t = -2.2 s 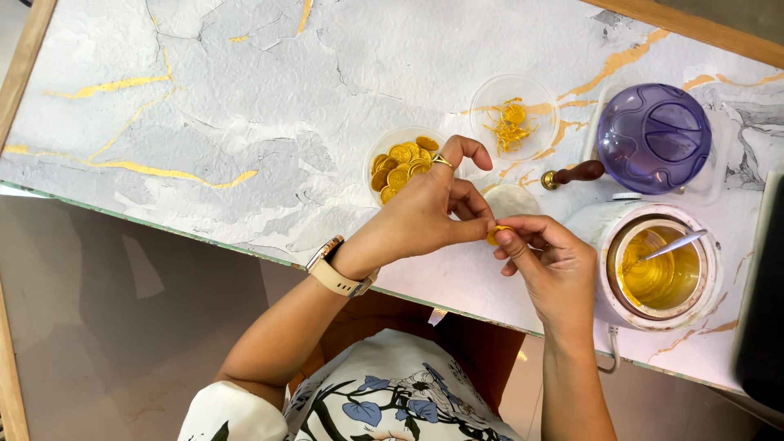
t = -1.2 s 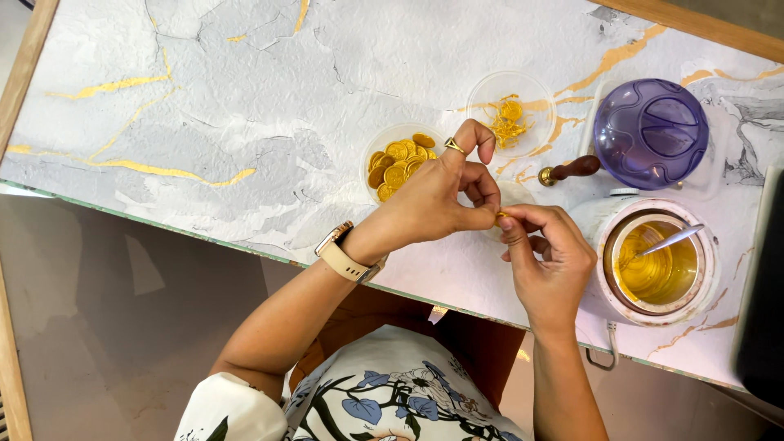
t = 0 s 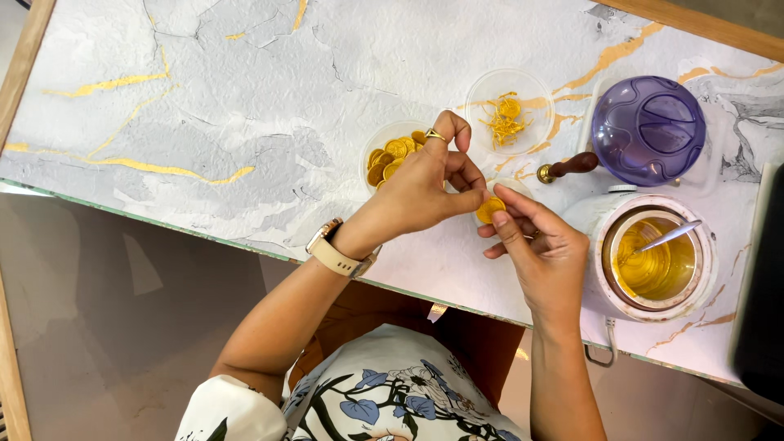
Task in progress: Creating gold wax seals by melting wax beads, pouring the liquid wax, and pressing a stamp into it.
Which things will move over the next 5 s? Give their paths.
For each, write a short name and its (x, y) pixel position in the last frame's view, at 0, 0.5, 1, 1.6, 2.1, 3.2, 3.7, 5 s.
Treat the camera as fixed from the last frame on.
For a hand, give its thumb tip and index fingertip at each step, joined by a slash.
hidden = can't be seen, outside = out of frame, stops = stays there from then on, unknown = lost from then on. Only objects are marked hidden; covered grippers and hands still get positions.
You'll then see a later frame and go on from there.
gold wax seal: (490, 211) (492, 211) (496, 227) (501, 218) (515, 223) hidden hidden hidden
round white marble disc: (505, 206) (505, 206) (505, 206) (505, 206) (505, 206) (505, 206) (505, 206) (534, 240)
left hand: (481, 201)/(468, 155) (483, 202)/(474, 179) (488, 225)/(479, 170) (496, 217)/(482, 168) (501, 131)/(508, 122) (384, 170)/(393, 136) (403, 128)/(414, 124) (535, 272)/(540, 214)
right hand: (497, 214)/(501, 190) (497, 215)/(504, 192) (498, 220)/(503, 211) (513, 215)/(513, 211) (523, 217)/(523, 213) (485, 203)/(464, 185) (617, 186)/(631, 154) (676, 228)/(695, 234)

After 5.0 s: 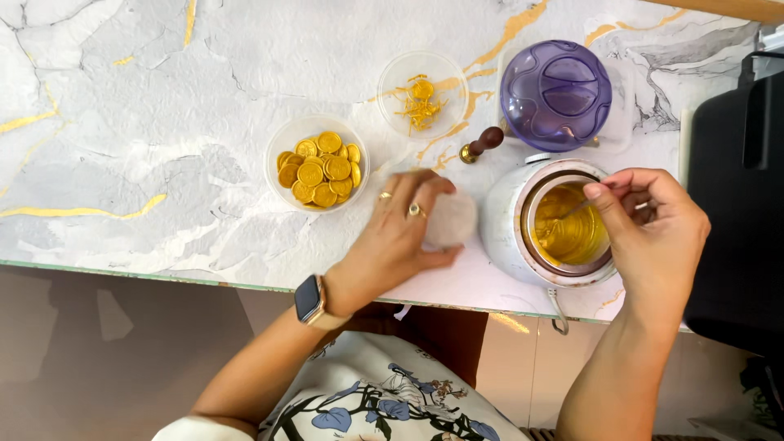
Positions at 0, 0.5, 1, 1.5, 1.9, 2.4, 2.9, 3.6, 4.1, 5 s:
round white marble disc: (446, 219) (507, 281) (502, 281) (503, 280) (502, 278) (501, 278) (499, 278) (500, 279) (501, 281) (531, 187)
metal spoon: (583, 205) (596, 210) (576, 221) (586, 215) (596, 232) (572, 251) (580, 242) (594, 206) (604, 216) (669, 224)
left hand: (460, 251)/(451, 192) (498, 314)/(517, 270) (486, 314)/(509, 268) (485, 318)/(508, 267) (486, 316)/(505, 269) (483, 314)/(505, 269) (482, 320)/(504, 270) (482, 320)/(504, 268) (489, 320)/(502, 271) (542, 228)/(549, 170)
right hand: (591, 182)/(608, 185) (627, 216)/(620, 213) (604, 228)/(588, 232) (612, 218)/(605, 224) (647, 196)/(620, 214) (589, 272)/(581, 262) (609, 252)/(600, 254) (638, 217)/(622, 219) (650, 226)/(633, 217) (743, 261)/(701, 248)

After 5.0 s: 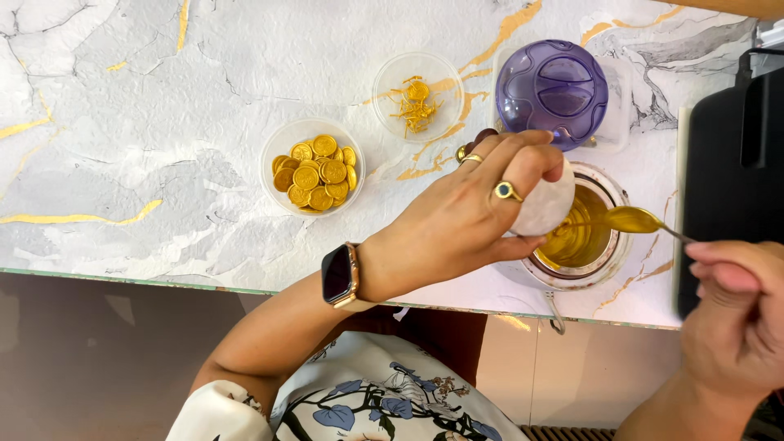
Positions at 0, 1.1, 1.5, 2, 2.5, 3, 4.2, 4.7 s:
round white marble disc: (530, 194) (538, 196) (546, 203) (551, 228) (550, 228) (551, 239) stops
metal spoon: (668, 229) (645, 239) (679, 253) (649, 254) (638, 262) (641, 249) (639, 256) (605, 259)
left hand: (542, 233)/(549, 176) (544, 234)/(573, 171) (549, 249)/(575, 193) (557, 280)/(560, 216) (555, 279)/(555, 214) (556, 291)/(555, 227) (553, 299)/(552, 234) (555, 294)/(546, 231)
right hand: (741, 267)/(699, 254) (720, 263)/(684, 254) (783, 302)/(727, 285) (737, 317)/(693, 285) (718, 326)/(683, 297) (727, 287)/(685, 272) (706, 287)/(681, 273) (649, 308)/(650, 280)

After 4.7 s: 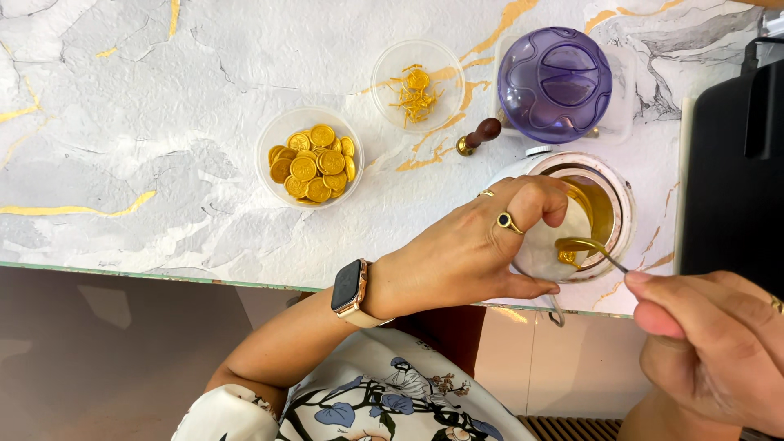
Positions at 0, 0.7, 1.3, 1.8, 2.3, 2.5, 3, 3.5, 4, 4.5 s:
round white marble disc: (549, 236) (549, 237) (550, 243) (544, 239) (535, 231) (533, 233) (536, 237) (537, 240) (532, 234) (502, 214)
metal spoon: (608, 256) (638, 277) (636, 257) (604, 250) (593, 265) (615, 272) (630, 258) (619, 251) (595, 260) (623, 214)
left hand: (556, 291)/(548, 228) (554, 292)/(543, 231) (555, 296)/(549, 238) (554, 294)/(548, 232) (548, 284)/(535, 227) (545, 284)/(530, 228) (543, 290)/(532, 233) (546, 293)/(534, 235) (541, 287)/(529, 230) (518, 267)/(478, 211)
right hand: (652, 305)/(653, 277) (712, 329)/(689, 313) (691, 298)/(679, 278) (647, 287)/(645, 267) (643, 312)/(643, 287) (679, 315)/(666, 293) (697, 293)/(679, 276) (675, 286)/(664, 270) (653, 313)/(648, 285) (707, 205)/(681, 205)

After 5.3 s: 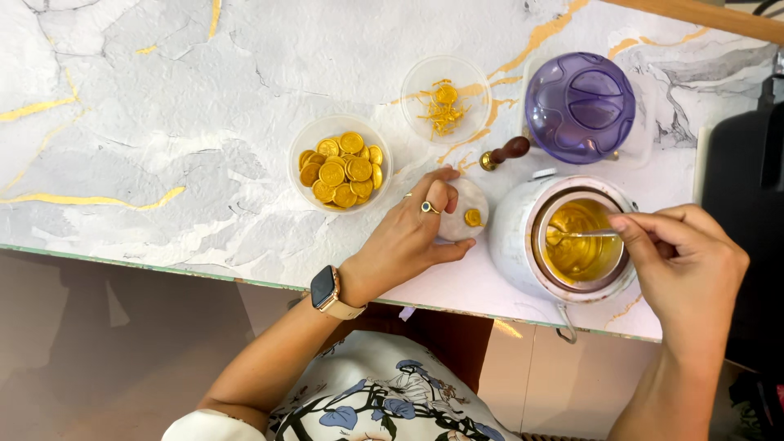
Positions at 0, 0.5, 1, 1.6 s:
translucent purple lid: (579, 108) (578, 103) (592, 246) (591, 238)
left hand: (469, 244)/(443, 215) (465, 246)/(453, 208) (551, 321)/(559, 213) (562, 293)/(565, 202)
right hand: (614, 216)/(621, 213) (589, 102)/(593, 83) (624, 243)/(615, 223) (540, 283)/(603, 225)

